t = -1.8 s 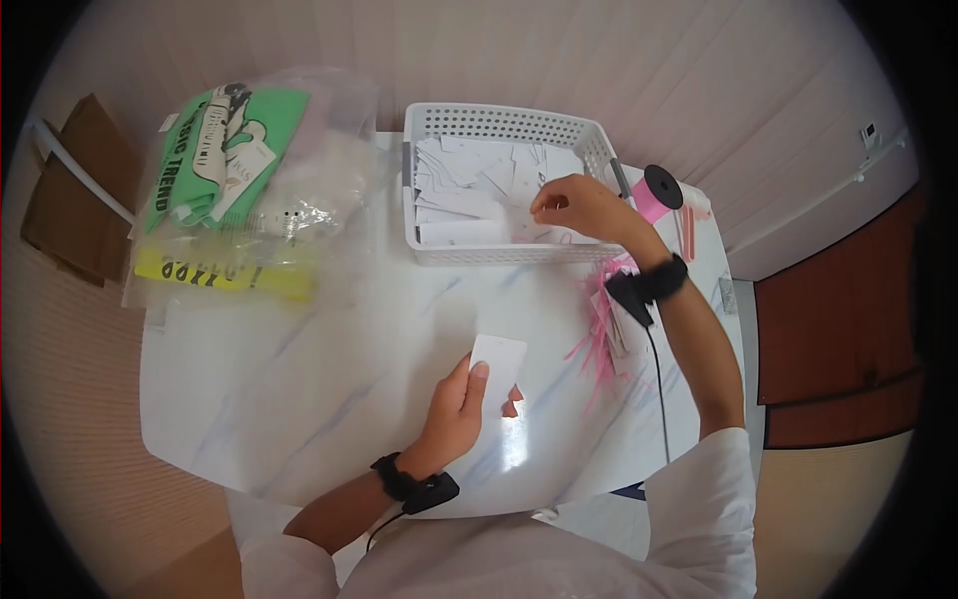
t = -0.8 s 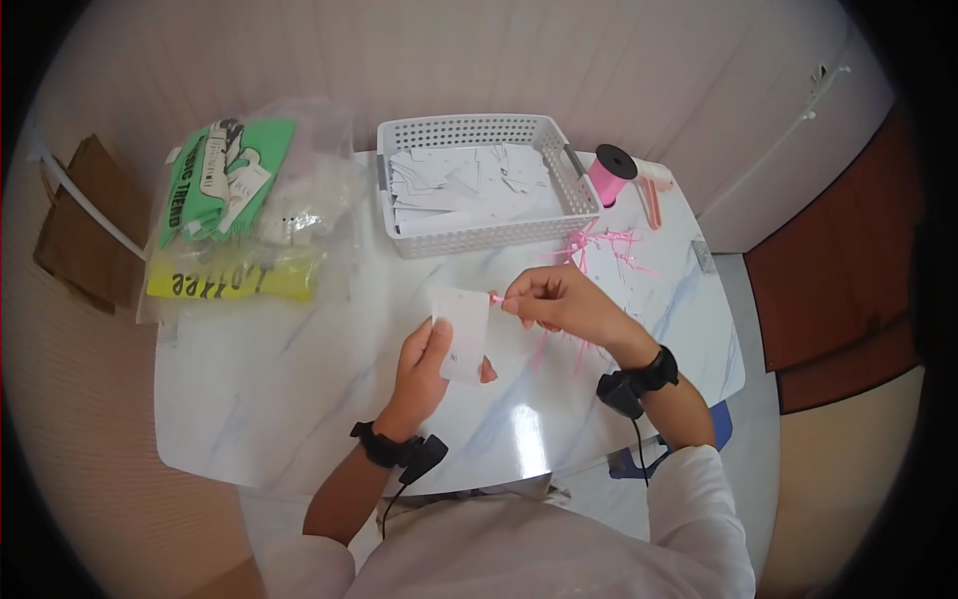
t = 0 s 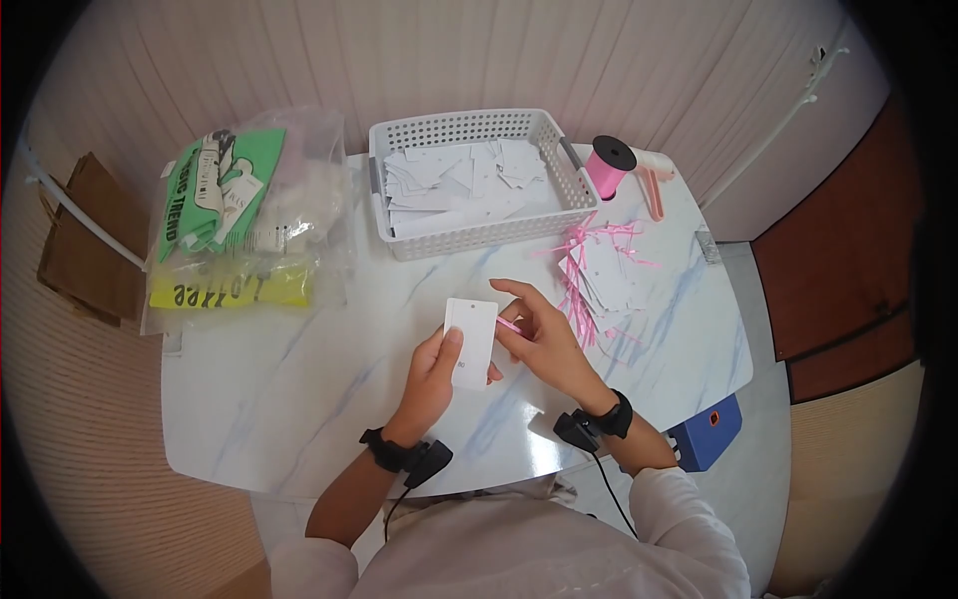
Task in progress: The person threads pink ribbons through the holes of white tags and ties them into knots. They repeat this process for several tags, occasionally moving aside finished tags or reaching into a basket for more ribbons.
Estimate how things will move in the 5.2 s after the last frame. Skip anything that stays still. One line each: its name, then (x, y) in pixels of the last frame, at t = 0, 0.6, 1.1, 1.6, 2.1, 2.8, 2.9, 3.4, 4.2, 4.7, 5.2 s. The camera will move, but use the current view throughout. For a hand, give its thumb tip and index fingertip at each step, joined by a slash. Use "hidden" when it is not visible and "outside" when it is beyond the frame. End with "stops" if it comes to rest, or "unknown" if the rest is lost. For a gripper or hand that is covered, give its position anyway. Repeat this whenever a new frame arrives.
white paper tags: (470, 343) (466, 343) (478, 348) (484, 353) (484, 353) (482, 349) (487, 352) (503, 367) (504, 370) (485, 352) (493, 361)
pink ribbon piece: (512, 326) (521, 310) (517, 326) (515, 322) (507, 325) (499, 318) (501, 332) (524, 325) (532, 321) (475, 334) (487, 321)
left hand: (455, 328)/(487, 331) (450, 326)/(481, 323) (468, 335)/(490, 334) (474, 342)/(491, 333) (476, 342)/(491, 335) (473, 339)/(488, 325) (477, 342)/(490, 329) (492, 352)/(509, 345) (486, 355)/(504, 348) (468, 337)/(487, 319) (484, 348)/(497, 327)
right hand: (491, 334)/(492, 291) (507, 322)/(501, 313) (505, 328)/(508, 321) (506, 323)/(509, 317) (501, 327)/(500, 319) (505, 322)/(500, 310) (508, 317)/(505, 306) (549, 281)/(537, 288) (578, 266)/(561, 270) (514, 325)/(508, 290) (501, 332)/(495, 317)

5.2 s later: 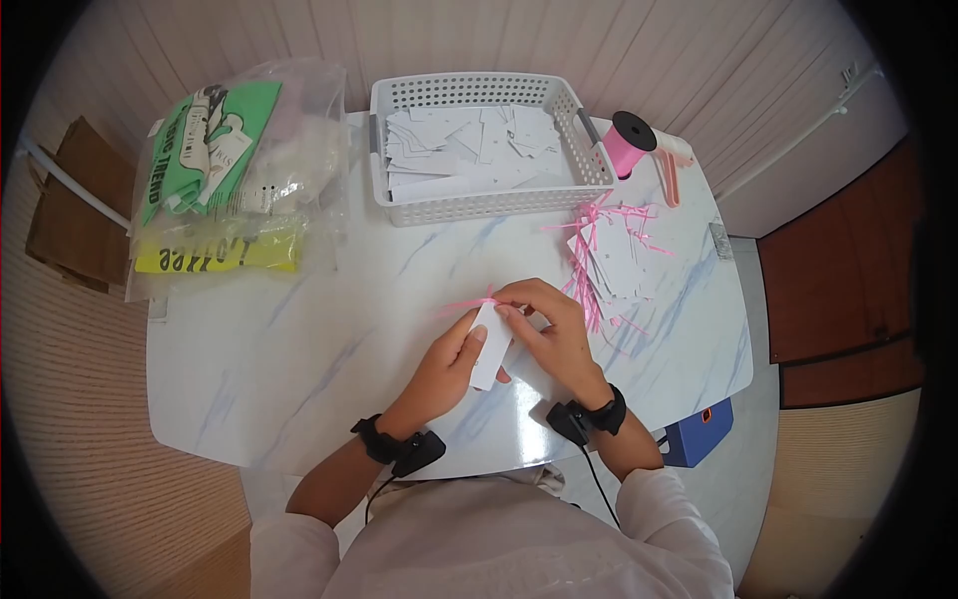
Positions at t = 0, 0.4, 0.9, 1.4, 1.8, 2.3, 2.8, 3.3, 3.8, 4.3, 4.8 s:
white paper tags: (491, 344) (492, 345) (499, 345) (497, 346) (495, 347) (494, 341) (480, 376) (474, 375) (487, 371) stops
pink ribbon piece: (488, 301) (494, 293) (517, 287) (517, 285) (516, 294) (518, 290) (477, 326) (467, 336) (476, 323) (468, 312) (486, 314)
left hand: (483, 330)/(498, 307) (486, 331)/(500, 309) (489, 334)/(504, 311) (484, 329)/(506, 314) (486, 330)/(506, 318) (492, 337)/(503, 317) (468, 314)/(481, 313) (449, 303)/(460, 305) (455, 306)/(462, 308) (466, 315)/(474, 311) (461, 316)/(458, 331)
right hand: (503, 315)/(497, 297) (506, 304)/(498, 300) (515, 297)/(507, 299) (516, 297)/(508, 296) (517, 302)/(509, 303) (517, 299)/(511, 297) (483, 342)/(482, 331) (487, 349)/(478, 344) (490, 317)/(488, 319) (475, 344)/(474, 338) (485, 327)/(485, 326)

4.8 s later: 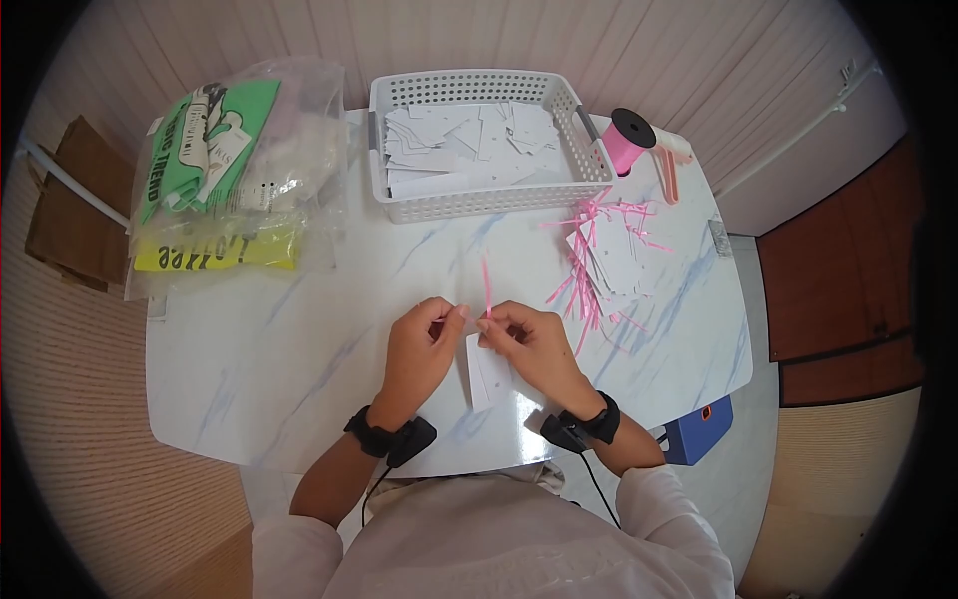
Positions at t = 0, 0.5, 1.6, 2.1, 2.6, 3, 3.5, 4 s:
white paper tags: (488, 371) (492, 348) (497, 362) (498, 356) (496, 354) (480, 335) (482, 352) (480, 363)
pink ribbon piece: (485, 310) (485, 325) (500, 323) (484, 314) (483, 317) (474, 320) (479, 319) (482, 311)
left hand: (460, 312)/(457, 328) (465, 328)/(449, 344) (478, 336)/(490, 317) (476, 320)/(480, 313) (473, 319)/(478, 314) (448, 302)/(451, 303) (430, 284)/(437, 282) (470, 311)/(478, 309)
right hand: (484, 324)/(484, 322) (503, 317)/(500, 306) (505, 314)/(501, 291) (490, 321)/(493, 313) (491, 322)/(492, 312) (493, 332)/(491, 323) stops

